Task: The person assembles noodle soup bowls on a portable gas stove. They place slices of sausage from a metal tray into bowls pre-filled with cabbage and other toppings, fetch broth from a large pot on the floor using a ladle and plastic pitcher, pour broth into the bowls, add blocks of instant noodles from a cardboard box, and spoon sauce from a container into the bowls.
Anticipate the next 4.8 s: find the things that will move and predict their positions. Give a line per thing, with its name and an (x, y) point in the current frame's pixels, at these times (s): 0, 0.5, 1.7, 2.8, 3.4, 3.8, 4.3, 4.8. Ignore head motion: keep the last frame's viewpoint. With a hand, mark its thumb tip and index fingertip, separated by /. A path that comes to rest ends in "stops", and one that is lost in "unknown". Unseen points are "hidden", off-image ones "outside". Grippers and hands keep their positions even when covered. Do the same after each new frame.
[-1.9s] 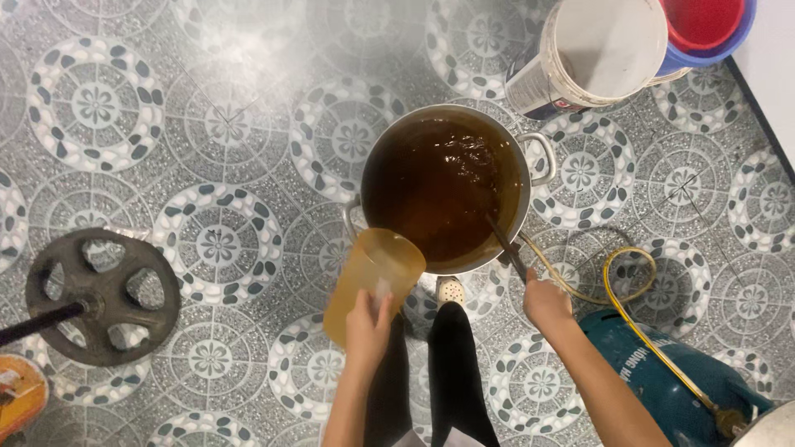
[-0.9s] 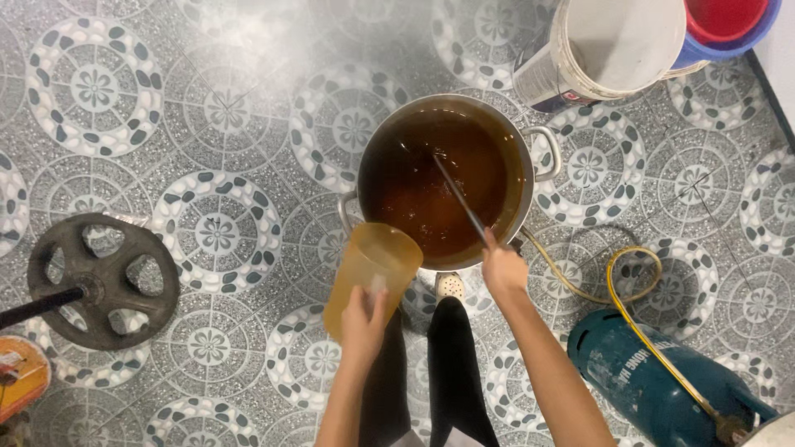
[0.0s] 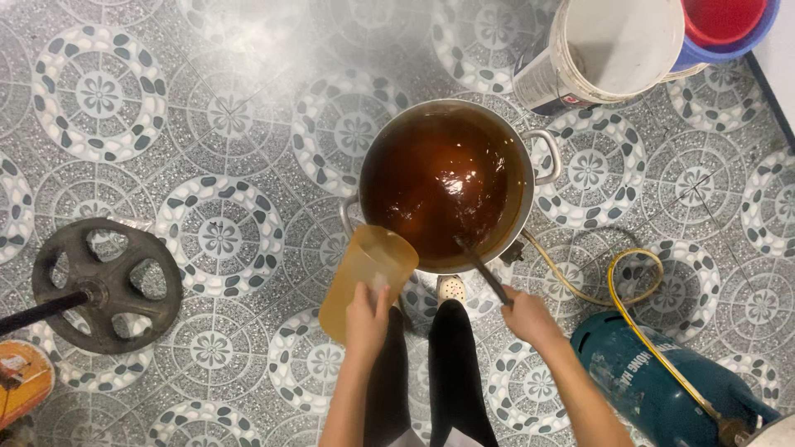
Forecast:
translucent orange plastic pitcher: (368, 282) (361, 279) (358, 277) (354, 278) (366, 252) (409, 231) (407, 217) (403, 216)
long metal ladle: (483, 269) (457, 208) (445, 244) (439, 272) (498, 235) (505, 228) (508, 235) (500, 246)
left hand: (385, 287)/(373, 292) (382, 286)/(369, 287) (390, 286)/(375, 286) (385, 290)/(371, 290) (416, 276)/(395, 274) (469, 245)/(452, 236) (462, 229)/(446, 222) (450, 226)/(437, 217)
right hand: (503, 308)/(499, 287) (471, 258)/(478, 232) (464, 275)/(463, 262) (461, 309)/(457, 296) (508, 318)/(514, 294) (526, 318)/(530, 294) (543, 317)/(543, 293) (536, 338)/(540, 309)

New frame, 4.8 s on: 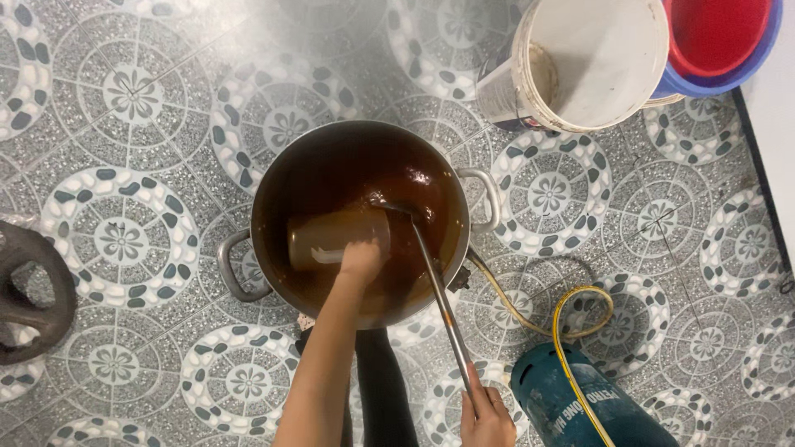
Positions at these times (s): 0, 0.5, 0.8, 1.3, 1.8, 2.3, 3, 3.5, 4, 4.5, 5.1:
translucent orange plastic pitcher: (338, 240) (338, 226) (349, 236) (345, 240) (344, 238) (349, 260) (348, 273) (310, 299) (73, 271) hidden hidden
long metal ladle: (439, 288) (453, 285) (458, 279) (448, 278) (462, 267) (448, 260) (337, 327) (337, 327) hidden hidden hidden
left hand: (390, 255)/(377, 243) (363, 244)/(348, 233) (364, 241)/(336, 231) (371, 234)/(345, 247) (352, 237)/(336, 256) (338, 275)/(322, 291) (334, 296)/(320, 315) (286, 304)/(278, 321) (36, 286)/(69, 309) unknown
right hand: (466, 396)/(473, 364) (471, 384)/(482, 352) (475, 374)/(488, 343) (473, 371)/(483, 339) (482, 351)/(495, 324) (463, 302)/(471, 279) (421, 337)/(432, 317) (386, 380)/(385, 362) (169, 376)/(149, 351) outside unknown

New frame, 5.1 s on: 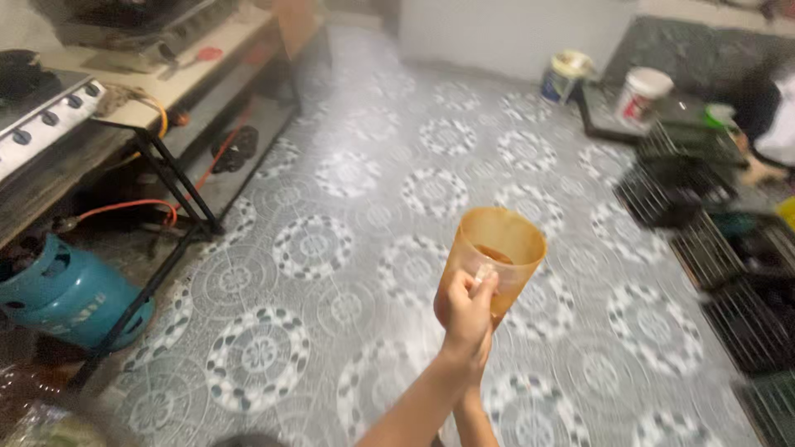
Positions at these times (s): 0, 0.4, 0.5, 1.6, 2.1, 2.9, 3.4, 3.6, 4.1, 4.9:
translucent orange plastic pitcher: (489, 267) (417, 146) (407, 128) (297, 5) outside (224, 1) outside outside stops
left hand: (491, 277)/(483, 292) (434, 153)/(427, 161) (427, 137)/(420, 145) (258, 42)/(231, 27) (234, 30)/(212, 20) (233, 38)/(209, 32) (235, 31)/(212, 27) (235, 27)/(213, 24) stops
right hand: (468, 322)/(461, 312) (425, 158)/(418, 166) (419, 143)/(412, 152) (327, 1)/(325, 14) outside outside outside outside stops

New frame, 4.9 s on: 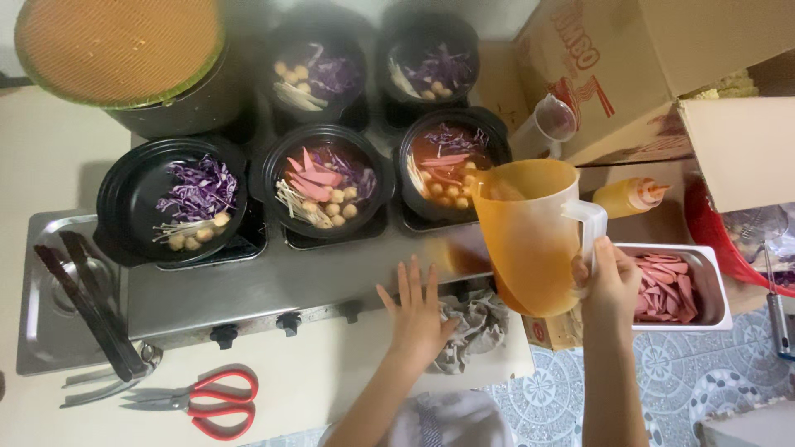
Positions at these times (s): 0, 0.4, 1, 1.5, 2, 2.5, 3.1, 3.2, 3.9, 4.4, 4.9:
translucent orange plastic pitcher: (529, 236) (522, 231) (444, 247) (411, 248) (408, 251) (406, 254) (400, 254) (399, 253) (394, 258) (388, 260) (356, 279)
left hand: (457, 323)/(431, 267) (438, 322)/(407, 270) (382, 324)/(342, 277) (365, 320)/(327, 277) (370, 316)/(329, 271) (369, 316)/(329, 270) (373, 319)/(334, 273) (373, 318)/(333, 272) (375, 319)/(334, 273) (367, 329)/(328, 282) (309, 371)/(253, 336)
right hand: (602, 239)/(581, 260) (598, 241)/(578, 244) (537, 248)/(519, 267) (493, 239)/(484, 260) (490, 246)/(483, 265) (488, 247)/(478, 257) (479, 247)/(469, 247) (478, 245)/(468, 246) (467, 250)/(458, 245) (470, 268)/(452, 287) (440, 320)/(420, 324)

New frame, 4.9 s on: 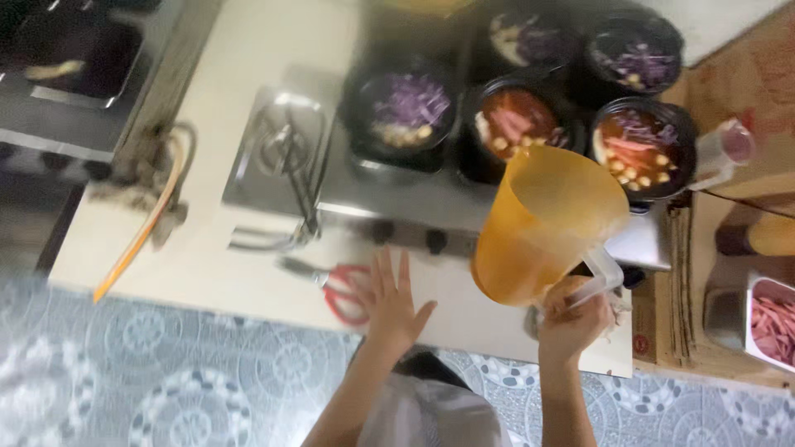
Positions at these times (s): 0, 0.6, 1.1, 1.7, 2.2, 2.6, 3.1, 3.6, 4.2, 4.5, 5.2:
translucent orange plastic pitcher: (547, 223) (298, 278) (182, 260) (197, 274) stops
black stove knob: (495, 254) (495, 254) (495, 254) (495, 254) (495, 254) (495, 254) (475, 254) (472, 252) (481, 253) (482, 250) (474, 248)
black stove knob: hidden (587, 265) (587, 265) (587, 265) (587, 265) (587, 265) (563, 276) (551, 273) (558, 269) (568, 265) (575, 267)
left hand: (436, 303)/(401, 254) (353, 375)/(295, 347) (276, 379)/(233, 334) (322, 377)/(303, 338) (478, 333)/(473, 327) (469, 274)/(457, 251) (454, 264)/(442, 260) (450, 250)/(447, 254) (462, 243)/(459, 251) (470, 241)/(468, 247) (512, 294)/(506, 300)
right hand: (598, 292)/(572, 290) (345, 289)/(350, 298) (230, 268)/(233, 259) (273, 320)/(281, 278) (556, 323)/(536, 322) (572, 271)/(581, 281) (546, 280)/(558, 286) (544, 296)/(555, 273) (552, 282)/(555, 269) (550, 267)/(552, 265) (554, 300)/(561, 297)

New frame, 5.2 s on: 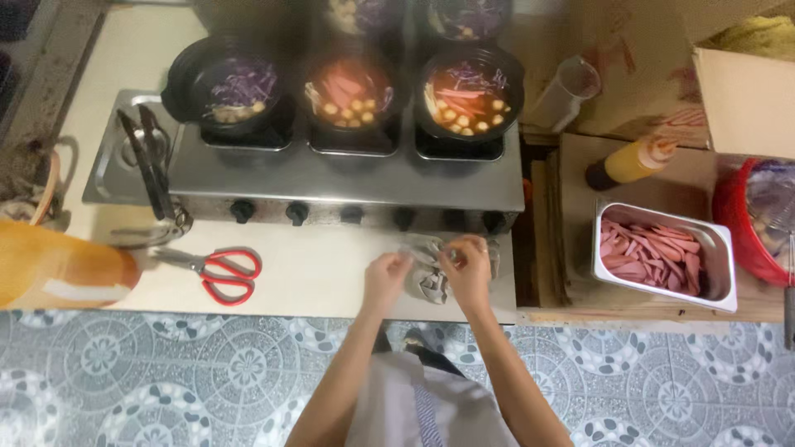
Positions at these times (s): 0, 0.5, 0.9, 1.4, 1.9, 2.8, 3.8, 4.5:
round instant noodle blocks: hidden hidden hidden hidden (788, 84) (720, 112) outside outside
left hand: (408, 259)/(407, 267) (392, 299)/(387, 296) (485, 257)/(482, 244) (761, 188)/(763, 131) outside/(782, 86) (679, 130)/(671, 110) (745, 78)/(764, 2) outside
right hand: (445, 257)/(450, 253) (422, 267)/(420, 258) (523, 238)/(518, 224) outside outside (704, 134)/(694, 114) (788, 63)/outside outside

